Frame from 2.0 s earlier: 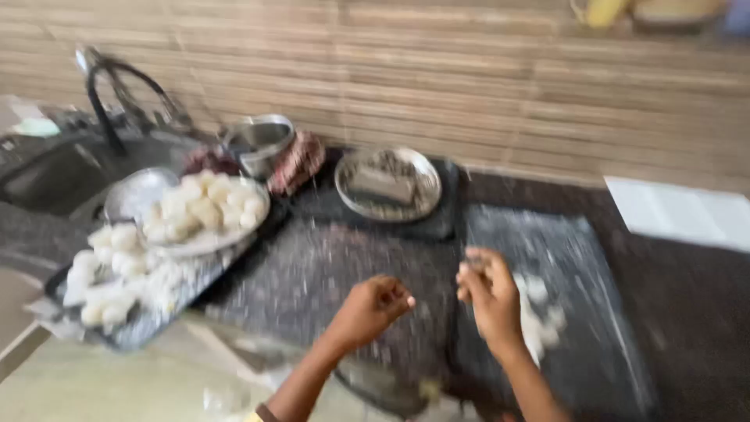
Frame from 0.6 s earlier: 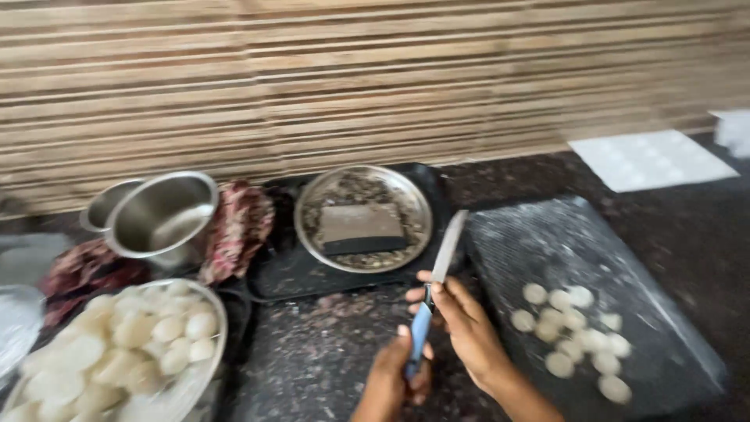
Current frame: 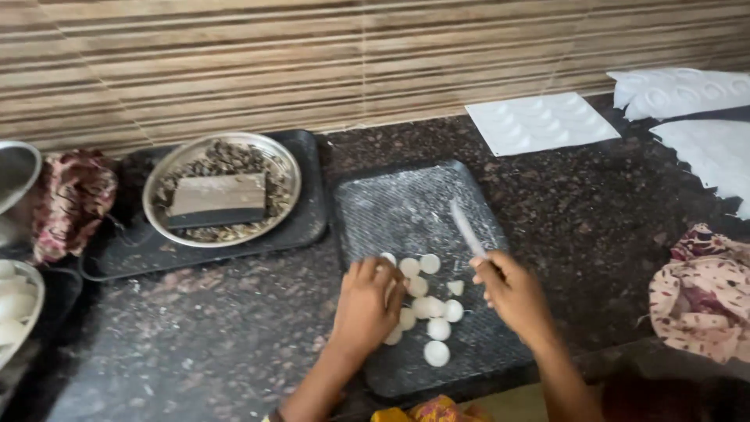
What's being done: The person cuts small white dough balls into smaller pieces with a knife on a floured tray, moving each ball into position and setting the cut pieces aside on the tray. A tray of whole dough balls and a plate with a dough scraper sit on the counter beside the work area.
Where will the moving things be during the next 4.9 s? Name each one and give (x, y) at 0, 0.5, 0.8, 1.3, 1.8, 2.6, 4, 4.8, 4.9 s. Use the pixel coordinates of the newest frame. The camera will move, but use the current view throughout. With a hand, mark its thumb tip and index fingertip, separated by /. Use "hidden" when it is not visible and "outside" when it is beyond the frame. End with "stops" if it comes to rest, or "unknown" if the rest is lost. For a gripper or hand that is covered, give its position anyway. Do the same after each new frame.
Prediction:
knife with blue handle: (486, 265) (457, 246) (459, 232) (436, 224) (430, 217) (421, 212) (418, 218) (430, 216) (433, 222)
small white round dough piece: (430, 264) (420, 224) (415, 205) (409, 204) hidden hidden (395, 203) (410, 199) hidden
left hand: (404, 286)/(400, 278) (416, 245)/(413, 241) (417, 205)/(412, 203) (411, 205)/(410, 201) (400, 208)/(408, 204) (400, 202)/(404, 202) (388, 204)/(395, 192) (408, 199)/(408, 193) (408, 199)/(411, 198)
right hand: (482, 261)/(473, 263) (444, 239)/(442, 240) (450, 226)/(452, 222) (428, 218)/(436, 220) (426, 221)/(433, 221) (425, 218)/(426, 215) (413, 220)/(421, 221) (423, 221)/(432, 221) (425, 224)/(433, 225)

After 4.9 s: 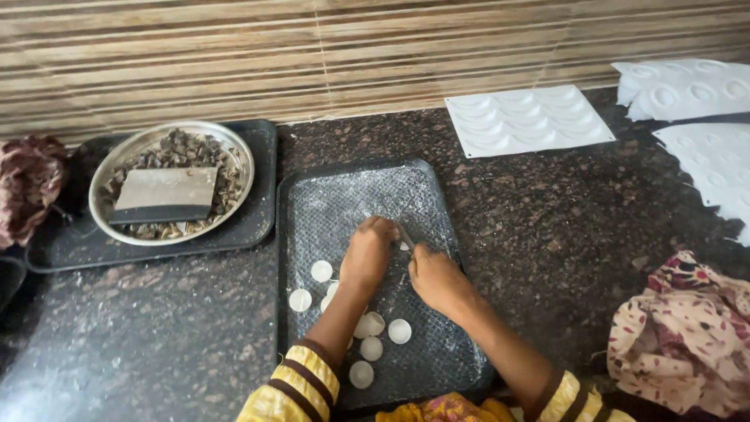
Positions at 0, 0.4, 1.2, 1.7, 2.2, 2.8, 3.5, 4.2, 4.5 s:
knife with blue handle: (420, 254) (414, 253) (403, 240) (427, 266) (419, 258) (414, 251) (401, 244) (431, 262) (422, 258)
left hand: (390, 232)/(393, 230) (388, 238)/(390, 235) (389, 234)/(390, 234) (389, 240)/(387, 235) (389, 239)/(384, 228) (385, 238)/(386, 234) (382, 241)/(384, 238) (376, 238)/(376, 224) (385, 240)/(376, 230)
right hand: (410, 258)/(420, 257) (410, 258)/(418, 256) (405, 246)/(406, 242) (419, 258)/(423, 261) (421, 260)/(424, 257) (420, 257)/(420, 254) (404, 251)/(404, 246) (414, 241)/(413, 253) (406, 246)/(411, 244)

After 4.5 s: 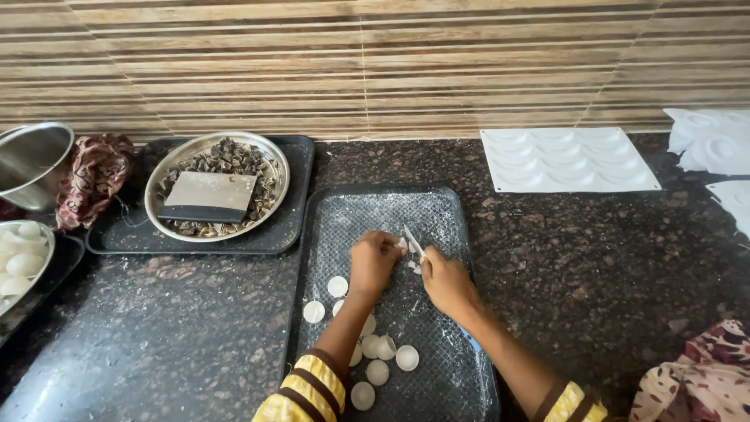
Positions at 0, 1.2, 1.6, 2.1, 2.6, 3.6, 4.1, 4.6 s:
knife with blue handle: (436, 273) (421, 255) (411, 251) (404, 243) (440, 273) (423, 256) (412, 249) (403, 242)
left hand: (402, 251)/(394, 240) (391, 248)/(397, 246) (392, 245)/(396, 244) (387, 242)/(393, 239) (387, 245)/(393, 232) (396, 240)/(398, 235) (392, 244)/(396, 236) (393, 248)/(396, 239)
right hand: (422, 259)/(427, 258) (414, 266)/(423, 260) (415, 261)/(417, 253) (407, 247)/(408, 246) (428, 263)/(436, 263) (418, 252)/(419, 252) (416, 250)/(413, 247) (411, 245)/(407, 243)

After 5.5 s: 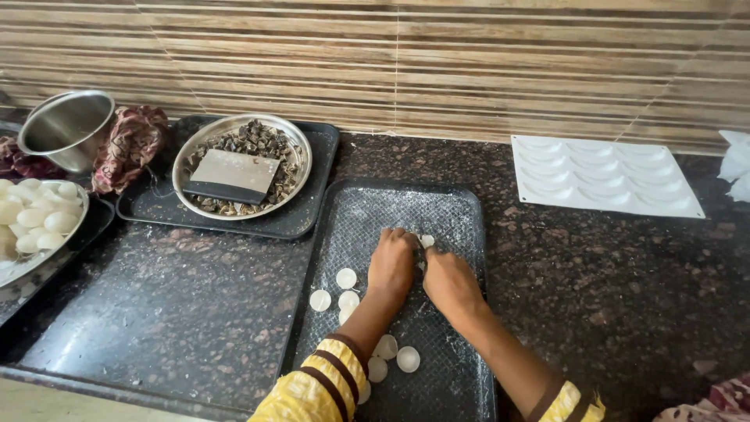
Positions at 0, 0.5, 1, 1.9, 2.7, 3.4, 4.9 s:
knife with blue handle: (429, 254) (456, 275) (428, 253) (438, 271) (461, 288) (466, 279) (462, 301)
small white round dough piece: hidden (418, 240) (415, 240) (408, 239) (419, 242) (384, 253) (384, 253)
small white round dough piece: hidden hidden hidden hidden hidden (388, 289) (417, 273)
left hand: (406, 250)/(413, 244) (406, 246)/(410, 243) (408, 244)/(410, 243) (406, 234)/(402, 236) (418, 248)/(415, 238) (384, 214)/(388, 218) (401, 281)/(410, 274)
right hand: (436, 265)/(434, 260) (437, 254)/(432, 262) (428, 259)/(427, 258) (433, 267)/(435, 270) (448, 268)/(452, 267) (457, 270)/(463, 265) (450, 287)/(450, 294)

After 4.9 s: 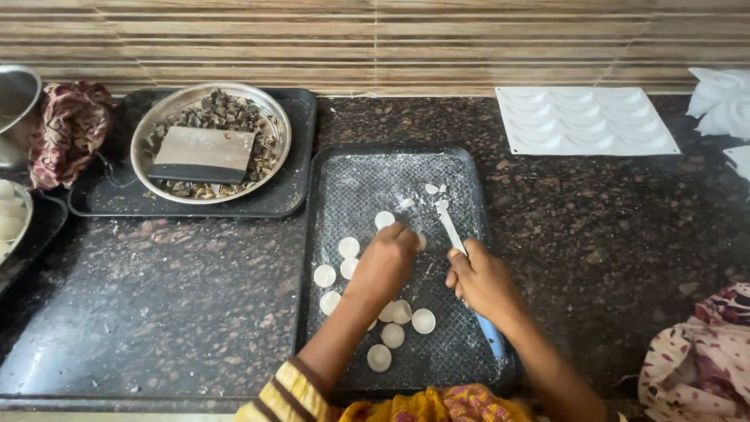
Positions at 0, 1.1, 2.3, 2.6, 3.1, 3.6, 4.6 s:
knife with blue handle: (465, 265) (455, 254) (438, 237) (437, 236) (455, 266) (458, 268) (464, 264)
small white round dough piece: (417, 241) (429, 230) hidden hidden hidden (422, 232) (425, 232)
left hand: (403, 252)/(412, 243) (417, 236)/(425, 233) (414, 236)/(423, 233) (414, 238)/(420, 235) (421, 236)/(422, 234) (415, 236)/(418, 231) (426, 243)/(429, 226)
right hand: (453, 252)/(452, 259) (454, 255)/(458, 250) (441, 247)/(440, 242) (440, 245)/(438, 240) (438, 243)/(429, 253) (446, 251)/(442, 256) (457, 261)/(457, 258)

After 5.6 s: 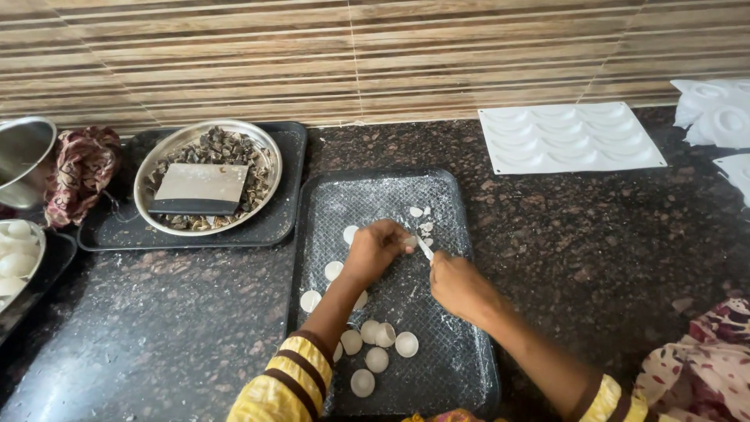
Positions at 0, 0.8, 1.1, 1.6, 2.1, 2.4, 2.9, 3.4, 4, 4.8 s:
knife with blue handle: (438, 265) (433, 260) (428, 260) (444, 274) (441, 270) (443, 270) (443, 268) (432, 263) (424, 253) (420, 248)
right hand: (434, 265)/(440, 265) (415, 246)/(422, 250) (422, 267)/(432, 263) (428, 252)/(429, 260) (436, 268)/(441, 263) (441, 270)/(446, 269) (440, 269)/(446, 269) (431, 273)/(440, 268) (429, 261)/(429, 258) (419, 254)/(427, 255)

